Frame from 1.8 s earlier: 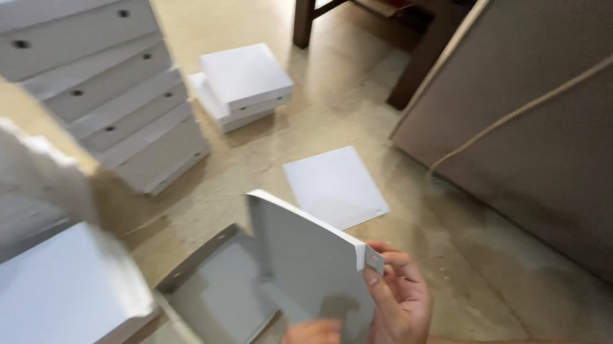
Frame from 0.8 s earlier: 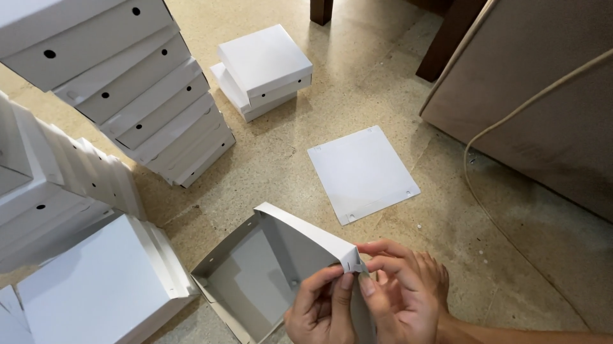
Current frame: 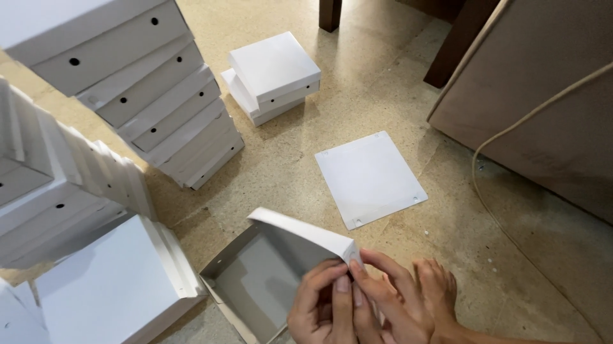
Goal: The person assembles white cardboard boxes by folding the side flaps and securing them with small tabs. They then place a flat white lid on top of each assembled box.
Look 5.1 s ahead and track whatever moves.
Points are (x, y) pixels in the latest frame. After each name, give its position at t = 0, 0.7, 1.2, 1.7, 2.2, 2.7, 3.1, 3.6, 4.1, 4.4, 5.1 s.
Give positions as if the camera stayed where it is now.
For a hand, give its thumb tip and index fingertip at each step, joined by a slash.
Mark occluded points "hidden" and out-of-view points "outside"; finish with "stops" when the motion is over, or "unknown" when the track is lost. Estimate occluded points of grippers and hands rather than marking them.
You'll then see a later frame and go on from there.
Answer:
white cardboard box lid: (306, 253) (289, 313) (293, 269) (287, 262) (299, 287) (300, 305) (212, 321) (245, 307) (246, 300) stops
left hand: (347, 284)/(349, 275) (188, 323)/(187, 335) (199, 292)/(199, 285) (221, 300)/(220, 291) (206, 308)/(221, 291) (209, 338)/(220, 322) (245, 309)/(249, 294) (285, 295)/(283, 293) (292, 297)/(288, 303) stops
right hand: (358, 293)/(355, 268) (336, 275)/(333, 240) (334, 257)/(330, 239) (327, 250)/(323, 235) (342, 256)/(333, 236) (339, 265)/(331, 248) (313, 277)/(305, 260) (292, 284)/(289, 281) (385, 290)/(390, 271) (385, 287)/(392, 271) (381, 287)/(390, 276)

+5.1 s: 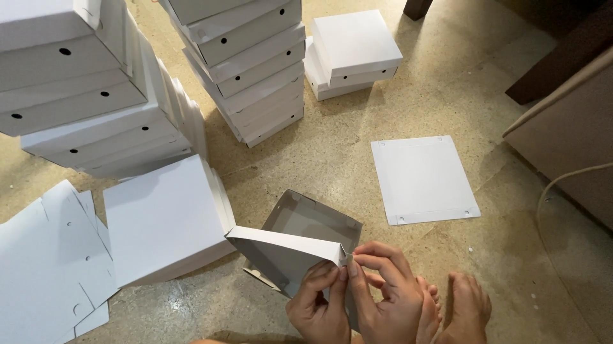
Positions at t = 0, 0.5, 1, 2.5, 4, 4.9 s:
white cardboard box lid: (292, 262) (295, 263) (290, 267) (304, 261) (316, 277) (295, 260)
left hand: (346, 275)/(342, 277) (349, 277)/(346, 282) (345, 280)/(344, 283) (344, 298)/(320, 286) (252, 280)/(240, 270) (227, 266)/(226, 261)
right hand: (431, 288)/(443, 281) (432, 291)/(445, 280) (430, 290)/(445, 281) (366, 307)/(340, 292) (339, 233)/(342, 219) (305, 214)/(312, 204)

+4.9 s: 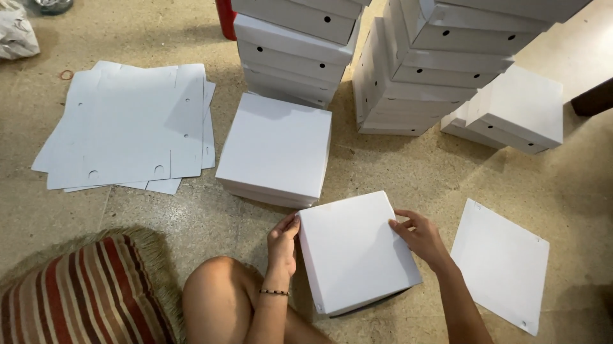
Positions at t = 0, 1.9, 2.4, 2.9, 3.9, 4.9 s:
white cardboard box lid: (357, 251) (457, 283) (458, 285) (465, 327) outside (462, 316)
right hand: (392, 220)/(397, 214) (599, 295)/(554, 260) (561, 328)/(561, 288) (528, 327)/(530, 284) (516, 317)/(512, 278) (518, 313)/(521, 280)

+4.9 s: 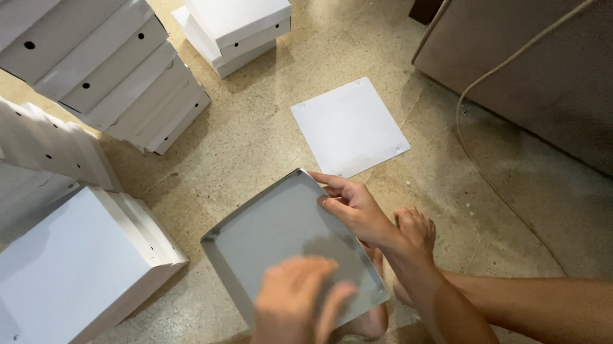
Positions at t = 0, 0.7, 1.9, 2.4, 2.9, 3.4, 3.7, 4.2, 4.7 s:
white cardboard box lid: (292, 253) (321, 275) (272, 247) (273, 244) (278, 242) (279, 237) (276, 239) (280, 236) (279, 234)
left hand: (347, 281)/(330, 260) outside (203, 241)/(206, 235) (198, 227)/(201, 224) (206, 219)/(211, 216) (220, 197)/(224, 196) (229, 191)/(233, 194) (210, 245)/(219, 267) (233, 291)/(223, 263)
right hand: (322, 205)/(307, 176) (347, 185)/(313, 184) (296, 219)/(294, 201) (297, 177)/(298, 188) (299, 173)/(303, 191) (317, 189)/(319, 200) (322, 196)/(323, 211) (337, 229)/(346, 229) (319, 252)/(335, 230)

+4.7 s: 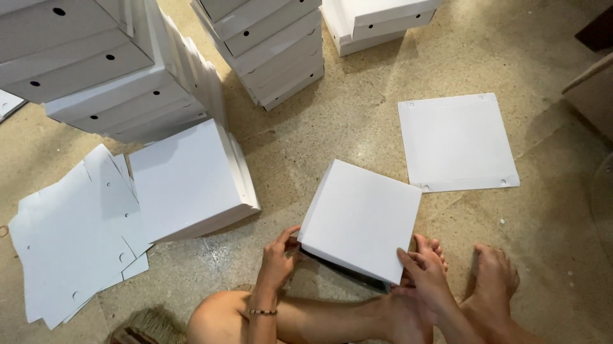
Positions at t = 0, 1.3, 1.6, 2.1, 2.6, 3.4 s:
white cardboard box lid: (361, 221) (348, 232) (346, 234) stops
cardboard box base with grey interior: (345, 270) (341, 287) stops
left hand: (302, 254)/(301, 226) (302, 264)/(290, 252) (297, 267)/(287, 257) (298, 276)/(290, 266) (287, 271)/(289, 266) (282, 272)/(288, 265)
right hand: (399, 252)/(417, 238) (394, 276)/(398, 278) (396, 284)/(394, 280) (400, 289)/(400, 281) (400, 285)/(396, 279) (396, 295)/(392, 284)

